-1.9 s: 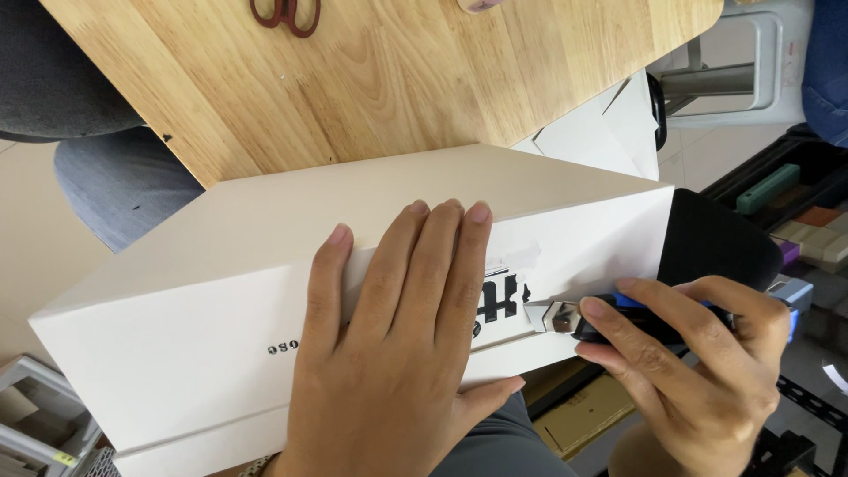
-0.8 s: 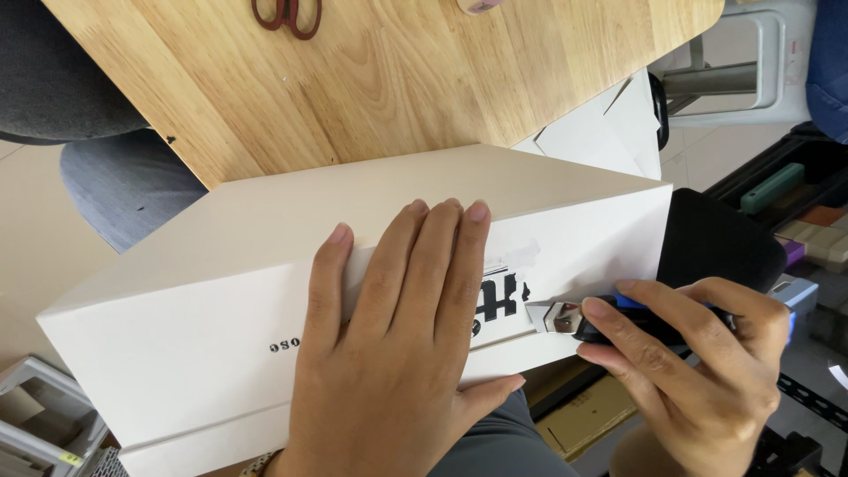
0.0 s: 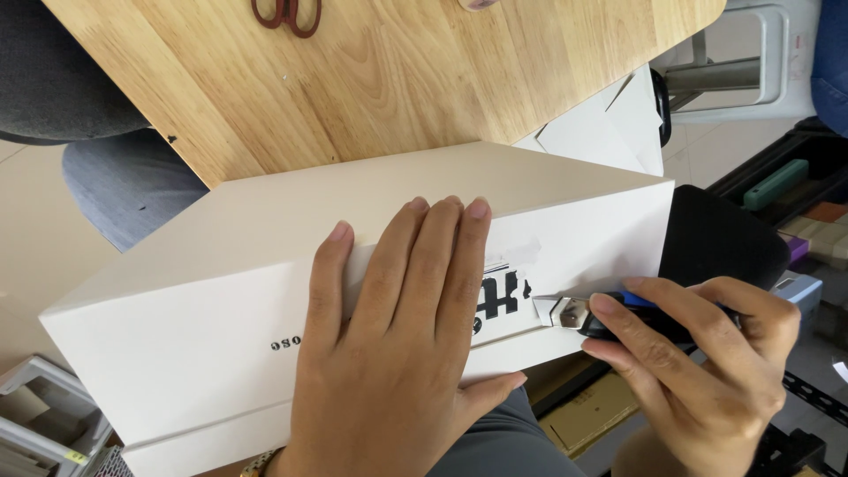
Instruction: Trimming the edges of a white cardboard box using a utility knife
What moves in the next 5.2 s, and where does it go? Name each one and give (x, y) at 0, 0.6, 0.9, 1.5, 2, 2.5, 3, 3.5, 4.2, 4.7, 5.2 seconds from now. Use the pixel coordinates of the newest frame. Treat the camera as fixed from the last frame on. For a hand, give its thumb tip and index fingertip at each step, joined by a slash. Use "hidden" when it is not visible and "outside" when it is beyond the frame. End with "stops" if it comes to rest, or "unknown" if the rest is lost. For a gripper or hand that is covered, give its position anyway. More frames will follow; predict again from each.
white cardboard box with black logo: (372, 297) (373, 296) (372, 297) (379, 298) (436, 399) (465, 463) outside (470, 454) (461, 429) (403, 294) (388, 289)
blue and black utility knife: (655, 315) (661, 309) (661, 310) (704, 310) (768, 413) outside (775, 475) (722, 470) (797, 439) (714, 267) (696, 270)
left hand: (517, 363)/(473, 202) (522, 360)/(475, 204) (522, 361)/(472, 203) (518, 370)/(470, 205) (680, 476)/(683, 406) outside outside outside/(703, 465) (595, 450)/(539, 453) (540, 377)/(507, 196) (545, 366)/(491, 188)
right hand: (592, 330)/(605, 294) (591, 325)/(600, 291) (589, 325)/(600, 294) (691, 326)/(691, 272) (725, 437)/(773, 386) outside/(749, 466) outside/(778, 420) outside/(699, 393) outside/(760, 357) (633, 317)/(614, 268) (618, 310)/(603, 267)

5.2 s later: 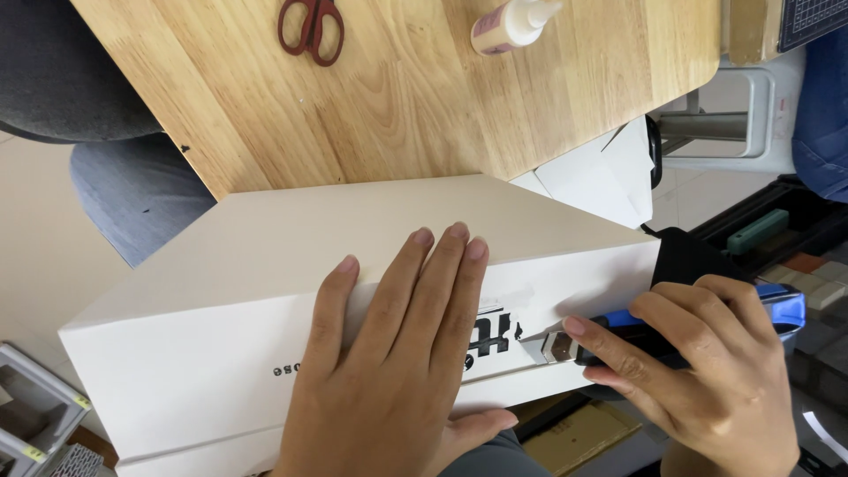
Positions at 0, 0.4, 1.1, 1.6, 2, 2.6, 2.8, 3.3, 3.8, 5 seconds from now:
blue and black utility knife: (660, 331) (655, 333) (651, 338) (648, 342) (644, 345) (647, 347) (646, 346) (640, 346) (644, 348) (643, 352)
right hand: (587, 360)/(575, 319) (586, 360)/(577, 320) (581, 367)/(579, 320) (581, 369)/(581, 320) (582, 367)/(583, 316) (581, 373)/(578, 328) (580, 372)/(578, 325) (581, 368)/(582, 316) (582, 371)/(580, 325) (574, 371)/(578, 322)

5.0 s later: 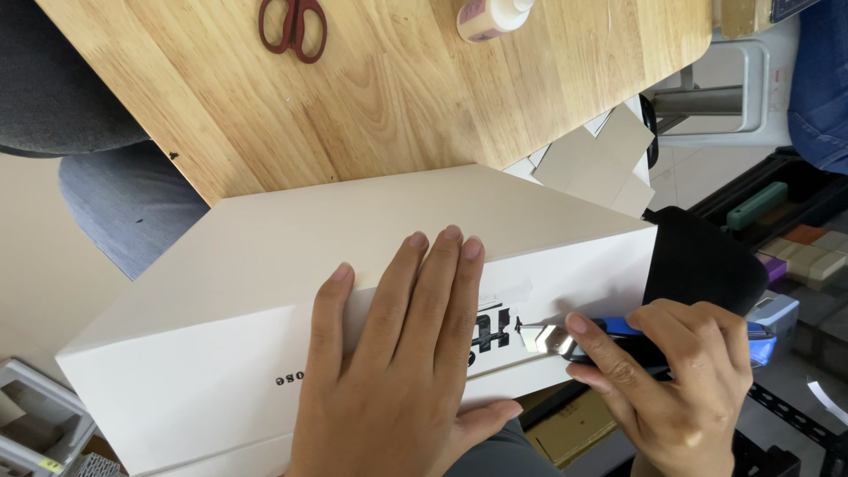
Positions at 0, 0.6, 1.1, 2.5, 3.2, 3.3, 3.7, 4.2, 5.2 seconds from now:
right hand: (575, 363)/(576, 314) (574, 365)/(607, 303) (572, 368)/(609, 313) (571, 359)/(610, 307) (578, 367)/(612, 317) (578, 370)/(610, 319) (575, 369)/(608, 317) (574, 364)/(606, 314) (571, 366)/(601, 313)

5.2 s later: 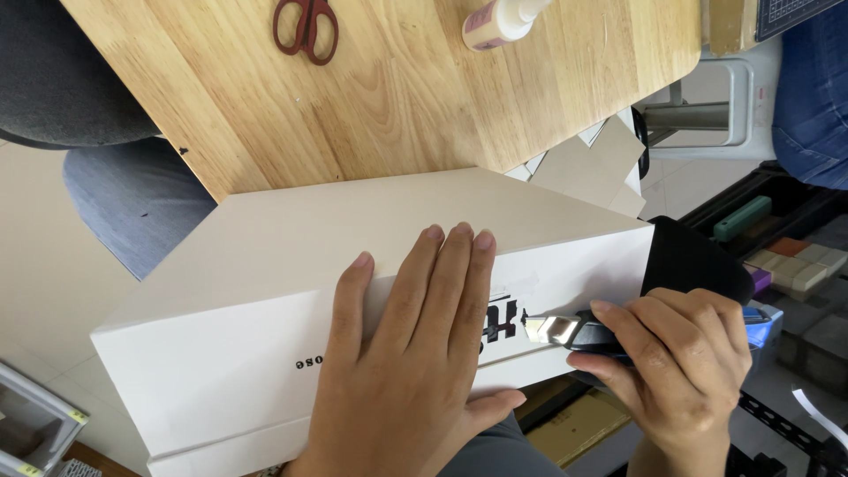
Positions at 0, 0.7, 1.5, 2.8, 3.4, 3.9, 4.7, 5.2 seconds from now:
white cardboard box with black logo: (382, 318) (384, 321) (386, 320) (459, 340) stops
blue and black utility knife: (644, 331) (644, 336) (644, 334) (666, 457) (684, 432) (676, 445) outside outside
left hand: (511, 387)/(482, 237) (518, 393)/(482, 240) (521, 391)/(485, 240) outside outside outside outside outside
right hand: (573, 355)/(601, 304) (584, 361)/(608, 309) (582, 356)/(610, 307) (583, 451)/(665, 453) (622, 429)/(700, 424) (608, 446)/(685, 436) outside outside

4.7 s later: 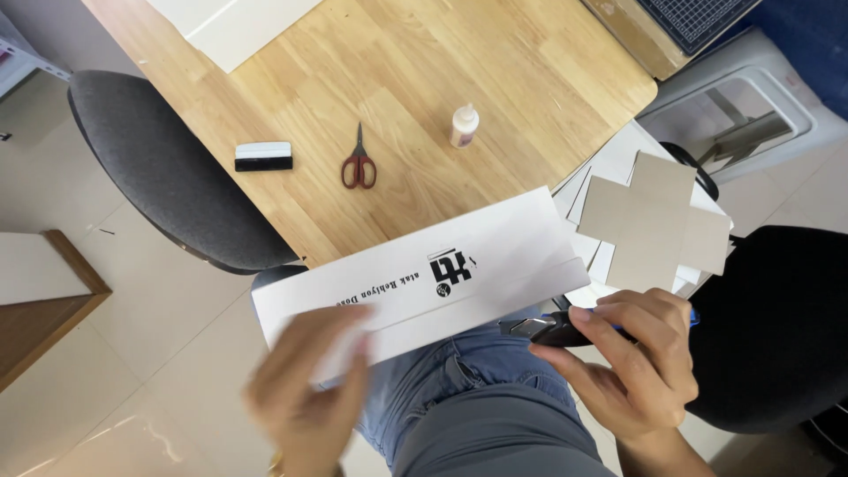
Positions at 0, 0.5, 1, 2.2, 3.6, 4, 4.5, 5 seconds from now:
blue and black utility knife: (594, 326) (595, 335) (596, 334) (591, 332) (579, 323) (581, 314) (578, 238) (552, 228)
left hand: (362, 331)/(368, 319) (491, 336)/(489, 329) (474, 325)/(477, 331) (459, 317)/(467, 328) (450, 308)/(455, 317) (321, 296)/(315, 293) unknown
right hand: (531, 342)/(581, 317) (524, 349)/(576, 328) (519, 345)/(569, 324) (514, 341)/(562, 320) (506, 333)/(547, 312) (519, 334)/(554, 301) (540, 268)/(539, 236) (525, 260)/(526, 228)

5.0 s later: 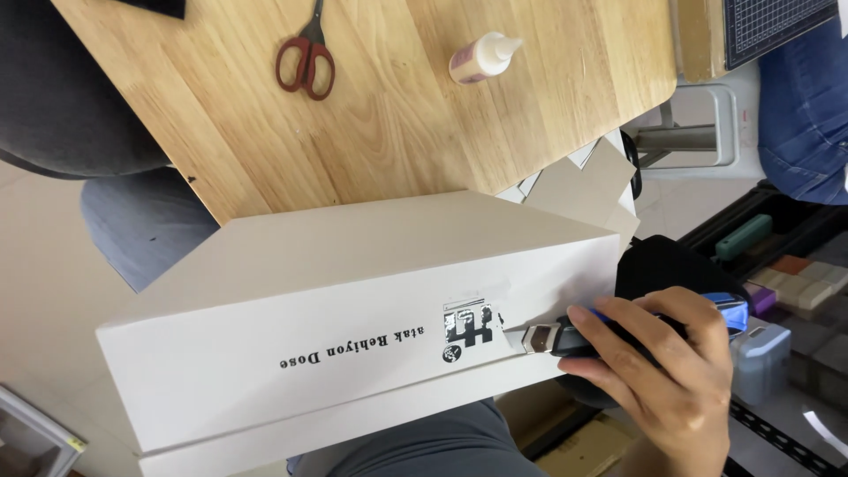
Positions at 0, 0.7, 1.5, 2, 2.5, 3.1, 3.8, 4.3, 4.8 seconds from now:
blue and black utility knife: (623, 330) (618, 328) (614, 332) (611, 336) (603, 341) (613, 340) (607, 337) (600, 340) (611, 337)
left hand: (171, 381)/(123, 294) (517, 368)/(453, 250) (516, 366)/(449, 247) stops
right hand: (566, 353)/(581, 309) (559, 353)/(579, 310) (560, 355)/(581, 309) (558, 359)/(579, 313) (553, 361)/(582, 315) (560, 364)/(581, 318) (555, 361)/(579, 313) (550, 362)/(580, 315) (558, 361)/(579, 315)

